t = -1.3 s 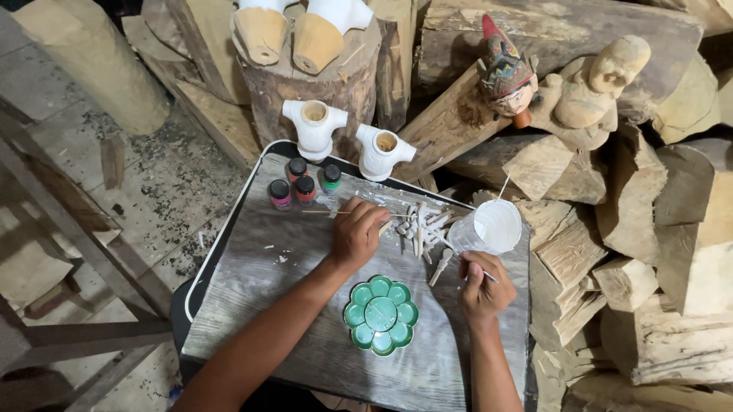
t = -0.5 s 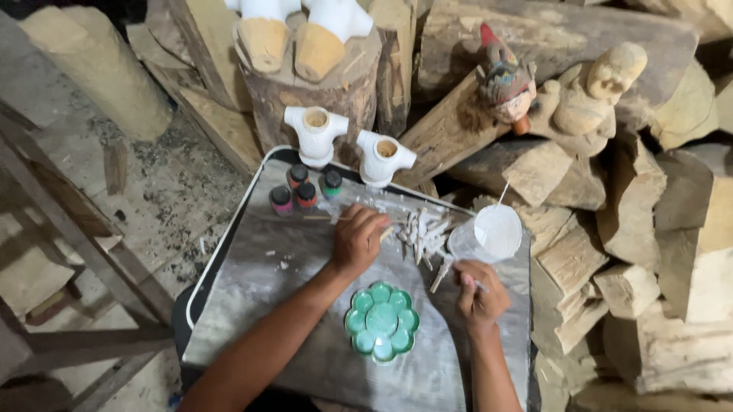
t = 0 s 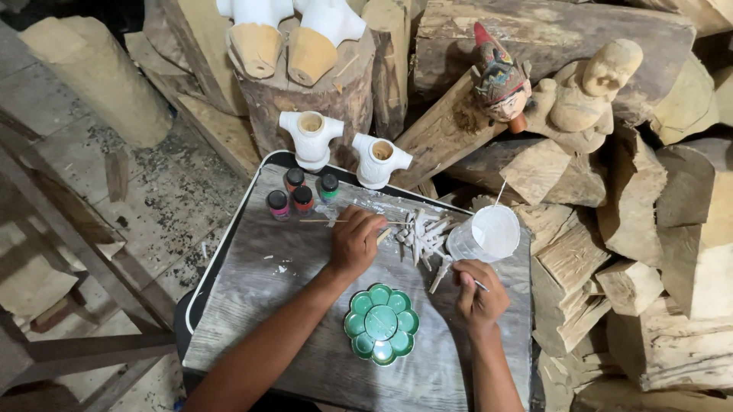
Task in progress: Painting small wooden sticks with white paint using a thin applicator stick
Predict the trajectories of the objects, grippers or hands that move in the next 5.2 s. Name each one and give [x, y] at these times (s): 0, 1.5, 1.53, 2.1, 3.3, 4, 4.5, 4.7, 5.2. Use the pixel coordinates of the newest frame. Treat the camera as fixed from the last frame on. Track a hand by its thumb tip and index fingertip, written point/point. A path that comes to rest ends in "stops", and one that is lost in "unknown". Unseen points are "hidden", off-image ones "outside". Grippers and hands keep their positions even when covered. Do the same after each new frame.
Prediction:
thin paintbrush: [463, 271] [464, 268] [460, 268] [451, 276] [456, 274] [469, 271] [467, 272] [464, 273] [487, 279]
right hand: [464, 273]/[454, 265] [463, 268]/[457, 261] [461, 269]/[454, 263] [451, 280]/[444, 273] [458, 274]/[448, 272] [472, 271]/[459, 270] [468, 274]/[454, 271] [465, 272]/[452, 272] [489, 282]/[477, 274]

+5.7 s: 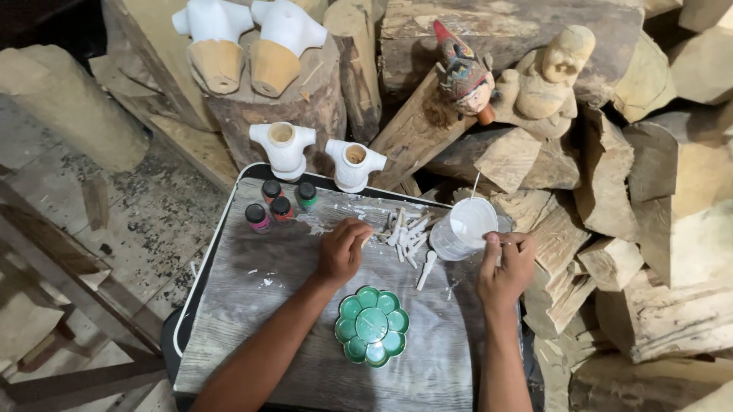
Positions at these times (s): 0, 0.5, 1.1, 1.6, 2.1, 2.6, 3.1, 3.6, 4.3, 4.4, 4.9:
thin paintbrush: [493, 243] [508, 265] [463, 266] [466, 261] [463, 261] [462, 263] [458, 258] [456, 257] [448, 258] [452, 256] [457, 258]
left hand: [367, 230]/[373, 231] [369, 231]/[376, 234] [371, 235]/[380, 239] [370, 238]/[382, 241] [368, 237]/[380, 241] [367, 234]/[379, 240] [365, 236]/[380, 239] [367, 240]/[383, 241] [370, 245]/[387, 246] stops
right hand: [495, 235]/[487, 240] [511, 269]/[499, 257] [471, 272]/[454, 265] [475, 263]/[459, 258] [474, 262]/[456, 260] [475, 266]/[457, 263] [470, 259]/[455, 257] [461, 256]/[449, 255] [451, 258]/[443, 257] [454, 256]/[446, 256] [465, 257]/[452, 260]

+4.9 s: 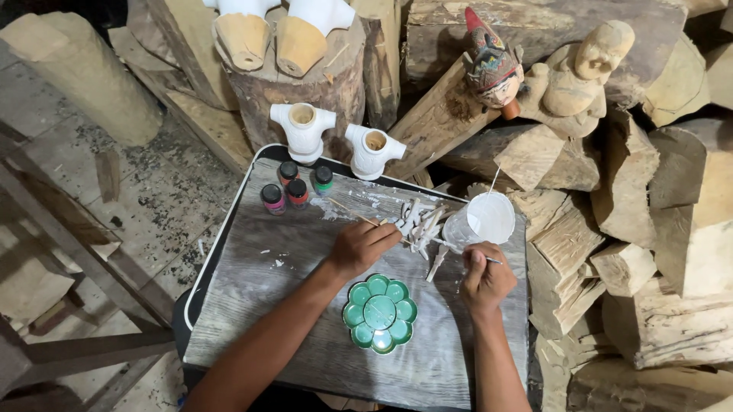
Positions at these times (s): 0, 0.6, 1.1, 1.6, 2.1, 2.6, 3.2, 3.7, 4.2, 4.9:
thin wooden skewer: [365, 220] [362, 219] [361, 220] [360, 220] [352, 219] [346, 222] [358, 228] stops
thin paintbrush: [471, 251] [471, 253] [473, 253] [472, 252] [473, 252] [469, 252] [459, 254] [456, 253] stops
left hand: [386, 235]/[401, 236] [383, 230]/[397, 233] [381, 227]/[396, 231] [380, 227]/[396, 231] [379, 218]/[387, 219] [384, 214]/[384, 214] [388, 222]/[387, 221] stops
right hand: [480, 250]/[466, 253] [475, 254]/[462, 254] [481, 253]/[466, 251] [480, 254]/[466, 252] [487, 263]/[473, 254] [482, 263]/[469, 255] [463, 259]/[454, 252] [458, 254]/[450, 251] [457, 257]/[450, 252] [451, 258]/[446, 253]

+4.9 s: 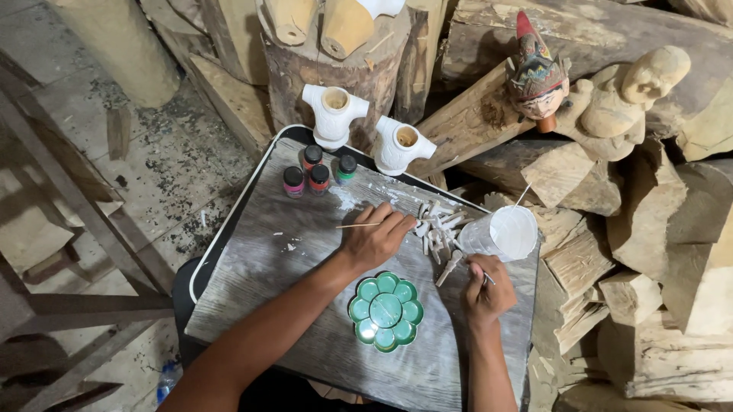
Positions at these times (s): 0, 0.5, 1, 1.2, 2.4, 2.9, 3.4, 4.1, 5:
thin paintbrush: [474, 262] [473, 262] [470, 265] [468, 262] [468, 260] [465, 259] [485, 265] [533, 251] [475, 256]
right hand: [473, 266]/[466, 260] [473, 265]/[466, 261] [473, 271]/[468, 268] [466, 266]/[460, 263] [469, 267]/[460, 263] [463, 264]/[455, 261] [496, 284]/[485, 269] [537, 245]/[528, 245] [474, 265]/[469, 255]

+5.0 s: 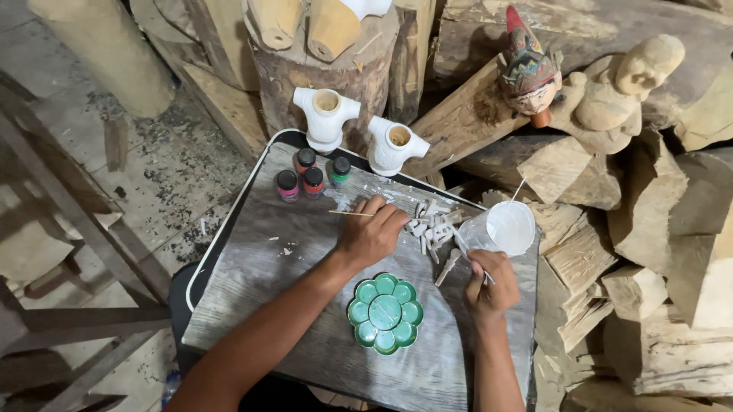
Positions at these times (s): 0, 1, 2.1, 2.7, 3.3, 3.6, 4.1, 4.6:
thin paintbrush: [472, 255] [470, 257] [480, 255] [481, 252] [477, 254] [482, 252] [480, 249] [525, 246]
right hand: [471, 265]/[466, 255] [470, 265]/[465, 260] [481, 265]/[476, 256] [484, 262]/[478, 253] [478, 263]/[470, 253] [483, 264]/[476, 254] [479, 257]/[476, 249] [526, 241]/[520, 244]

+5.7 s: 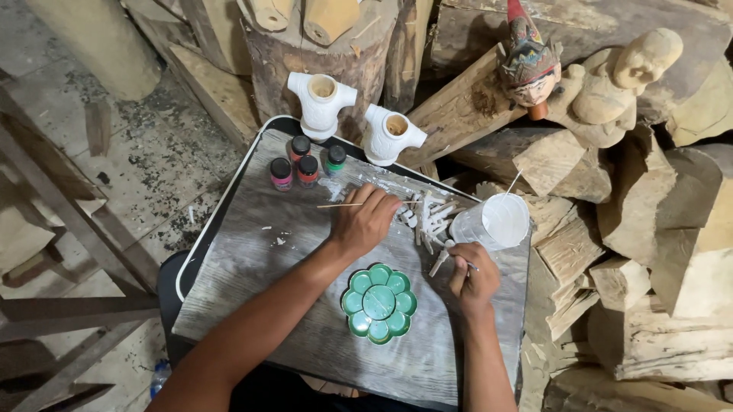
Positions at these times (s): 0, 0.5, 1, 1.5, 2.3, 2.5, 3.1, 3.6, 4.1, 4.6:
thin paintbrush: [457, 254] [464, 259] [460, 256] [464, 258] [460, 252] [464, 254] [461, 250] [465, 251] [469, 251] [476, 246]
left hand: [400, 203]/[396, 202] [399, 201]/[393, 200] [398, 201]/[392, 200] [399, 202]/[394, 200] [398, 202]/[394, 201] [399, 201]/[394, 201] [398, 203]/[394, 201] [398, 202]/[394, 200] [398, 201]/[394, 200] [386, 194]/[389, 194]
right hand: [458, 257]/[447, 252] [470, 264]/[457, 259] [463, 262]/[451, 253] [468, 262]/[455, 255] [469, 253]/[454, 251] [473, 255]/[457, 251] [470, 250]/[455, 248] [472, 253]/[457, 250] [482, 252]/[463, 250] [492, 257]/[479, 248]

